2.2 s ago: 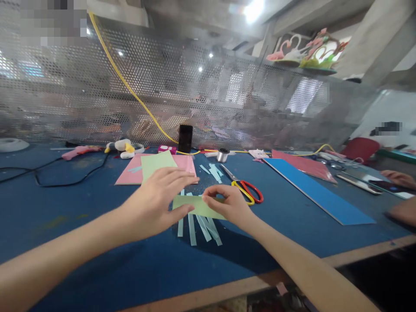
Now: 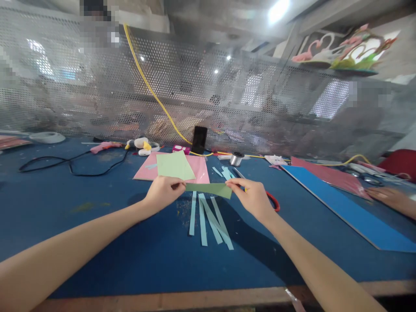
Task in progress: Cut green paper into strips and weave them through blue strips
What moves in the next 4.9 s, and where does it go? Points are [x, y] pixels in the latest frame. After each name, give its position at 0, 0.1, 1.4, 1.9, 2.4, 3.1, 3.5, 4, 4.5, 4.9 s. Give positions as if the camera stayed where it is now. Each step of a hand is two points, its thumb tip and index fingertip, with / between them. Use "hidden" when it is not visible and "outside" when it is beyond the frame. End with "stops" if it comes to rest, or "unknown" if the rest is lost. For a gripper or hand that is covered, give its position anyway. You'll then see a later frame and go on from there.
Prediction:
folded light green paper piece: [205, 188] [207, 181] [186, 183] [185, 179] [177, 172] [178, 173] [178, 174] [178, 174] [181, 183] [180, 183]
scissors with red and yellow handles: [260, 192] [260, 192] [250, 190] [267, 174] [236, 189] [238, 207] [233, 209] stops
left hand: [180, 186]/[184, 191] [179, 184]/[183, 187] [191, 184]/[190, 188] [191, 184]/[190, 187] [190, 181]/[185, 186] [191, 180]/[186, 187] [189, 180]/[185, 186] [191, 181]/[187, 188] [197, 192]/[192, 196] [196, 191]/[192, 194]
right hand: [230, 184]/[227, 185] [231, 181]/[230, 182] [253, 196]/[260, 200] [269, 163]/[257, 173] [266, 174]/[225, 185] [243, 186]/[225, 216] [240, 188]/[224, 218] [240, 188]/[223, 219] [244, 187]/[223, 220] [247, 184]/[224, 216]

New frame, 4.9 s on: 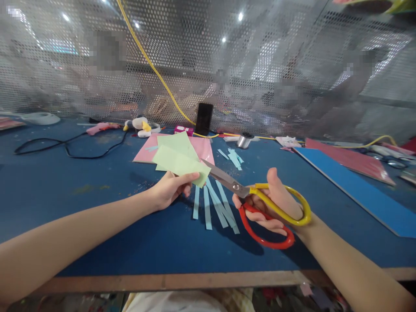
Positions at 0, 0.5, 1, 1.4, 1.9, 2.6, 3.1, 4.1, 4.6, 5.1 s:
folded light green paper piece: [181, 166] [182, 170] [193, 183] [174, 161] [175, 161] [175, 161] [176, 161] [178, 162] [187, 178] [176, 164]
scissors with red and yellow handles: [251, 196] [249, 199] [259, 185] [253, 194] stops
left hand: [200, 175]/[196, 179] [203, 181]/[198, 184] [211, 199]/[205, 203] [189, 166]/[193, 169] [187, 165]/[191, 167] [188, 164]/[196, 169] [188, 164]/[196, 168] [192, 166]/[195, 171] [207, 188]/[208, 193] [188, 164]/[193, 169]
right hand: [265, 166]/[234, 204] [269, 168]/[235, 210] [288, 160]/[247, 192] [295, 169]/[240, 206] [288, 168]/[236, 204] [284, 167]/[237, 204] [285, 168]/[239, 206] [283, 169]/[234, 205] [290, 170]/[230, 197] [292, 167]/[230, 200]

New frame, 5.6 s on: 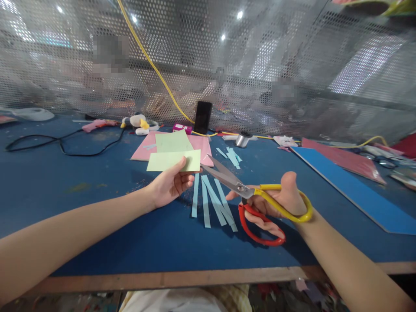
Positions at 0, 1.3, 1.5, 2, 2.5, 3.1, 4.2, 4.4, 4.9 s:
folded light green paper piece: [174, 160] [176, 163] [176, 162] [177, 162] [190, 178] [196, 179] [195, 184] [197, 187] [198, 188]
left hand: [185, 159]/[196, 164] [187, 162]/[196, 168] [187, 162]/[196, 169] [189, 162]/[197, 168] [210, 193]/[210, 198] [198, 175]/[202, 193] [196, 181]/[198, 201] [199, 184]/[199, 204] [201, 189]/[199, 210]
right hand: [290, 170]/[229, 198] [286, 165]/[228, 193] [288, 165]/[227, 193] [283, 166]/[228, 194] [285, 175]/[227, 196] [287, 178]/[229, 200] [284, 170]/[234, 188] [292, 170]/[235, 192] [285, 171]/[227, 188]

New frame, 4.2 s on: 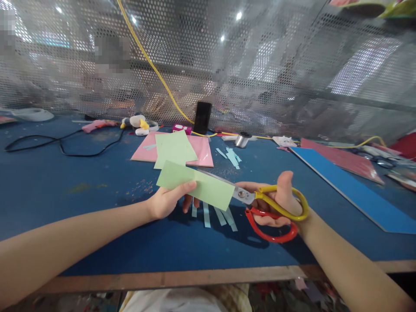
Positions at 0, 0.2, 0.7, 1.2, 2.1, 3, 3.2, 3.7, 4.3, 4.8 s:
folded light green paper piece: [196, 185] [197, 187] [199, 188] [196, 174] [184, 160] [196, 173] [198, 181] [196, 176] [203, 184] [204, 185]
scissors with red and yellow handles: [254, 200] [255, 202] [252, 202] [254, 191] [260, 193] [254, 197] [255, 199] [256, 196] [255, 200] [256, 202]
left hand: [197, 181]/[199, 201] [200, 184]/[200, 204] [202, 189]/[199, 210] [196, 170]/[193, 179] [183, 160]/[183, 161] [199, 173]/[198, 175] [203, 181]/[202, 188] [200, 177]/[197, 180] [206, 185]/[206, 191] [207, 186]/[206, 193]
right hand: [284, 170]/[234, 188] [292, 170]/[235, 192] [284, 171]/[227, 188] [302, 168]/[230, 186] [300, 165]/[231, 188] [302, 176]/[227, 188] [301, 178]/[226, 190] [305, 177]/[229, 185] [298, 177]/[227, 189] [295, 178]/[228, 196]

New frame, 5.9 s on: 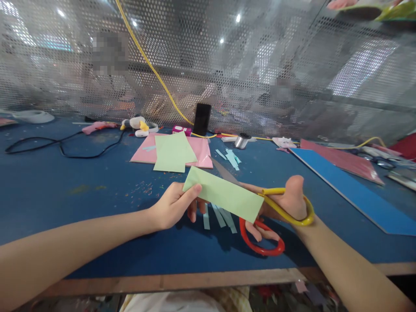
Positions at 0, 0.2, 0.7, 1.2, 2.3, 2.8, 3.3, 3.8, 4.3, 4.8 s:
folded light green paper piece: [223, 195] [221, 193] [221, 193] [227, 207] [205, 174] [186, 188] [182, 179] [181, 174] [186, 178] [179, 172]
scissors with red and yellow handles: [260, 204] [260, 202] [261, 202] [256, 206] [258, 174] [268, 177] [277, 181] stops
left hand: [203, 185]/[204, 208] [202, 184]/[202, 208] [200, 184]/[202, 208] [206, 193]/[201, 222] [191, 162]/[190, 171] [182, 166]/[194, 170] [182, 153]/[188, 158] [198, 182]/[198, 161] [201, 179]/[204, 162] [196, 173]/[198, 148]
right hand: [294, 174]/[222, 192] [293, 170]/[225, 184] [288, 172]/[229, 185] [292, 176]/[223, 194] [246, 171]/[255, 156] [263, 177]/[270, 170] [250, 169]/[248, 176] [230, 169]/[237, 182] [235, 171]/[247, 186] [233, 173]/[245, 186]

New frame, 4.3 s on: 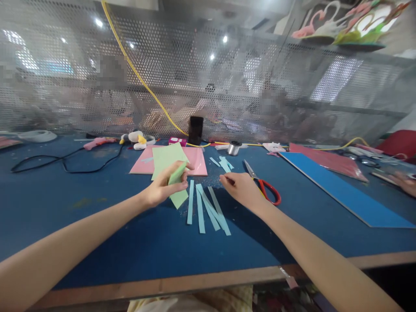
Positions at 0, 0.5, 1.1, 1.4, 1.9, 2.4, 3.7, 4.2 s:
folded light green paper piece: [177, 184] [172, 179] [170, 174] [175, 180] [190, 211] [192, 215] [188, 221] [195, 212]
left hand: [190, 183]/[192, 170] [186, 179]/[187, 158] [183, 175]/[184, 169] [188, 183]/[189, 181] [203, 218]/[209, 219] [198, 185]/[217, 215] [206, 213]/[209, 228] [208, 200]/[218, 213]
right hand: [221, 176]/[232, 188] [220, 178]/[230, 188] [220, 179]/[228, 190] [216, 179]/[221, 190] [210, 189]/[218, 207] [209, 191]/[217, 209] [208, 196]/[214, 212] [211, 186]/[226, 204]

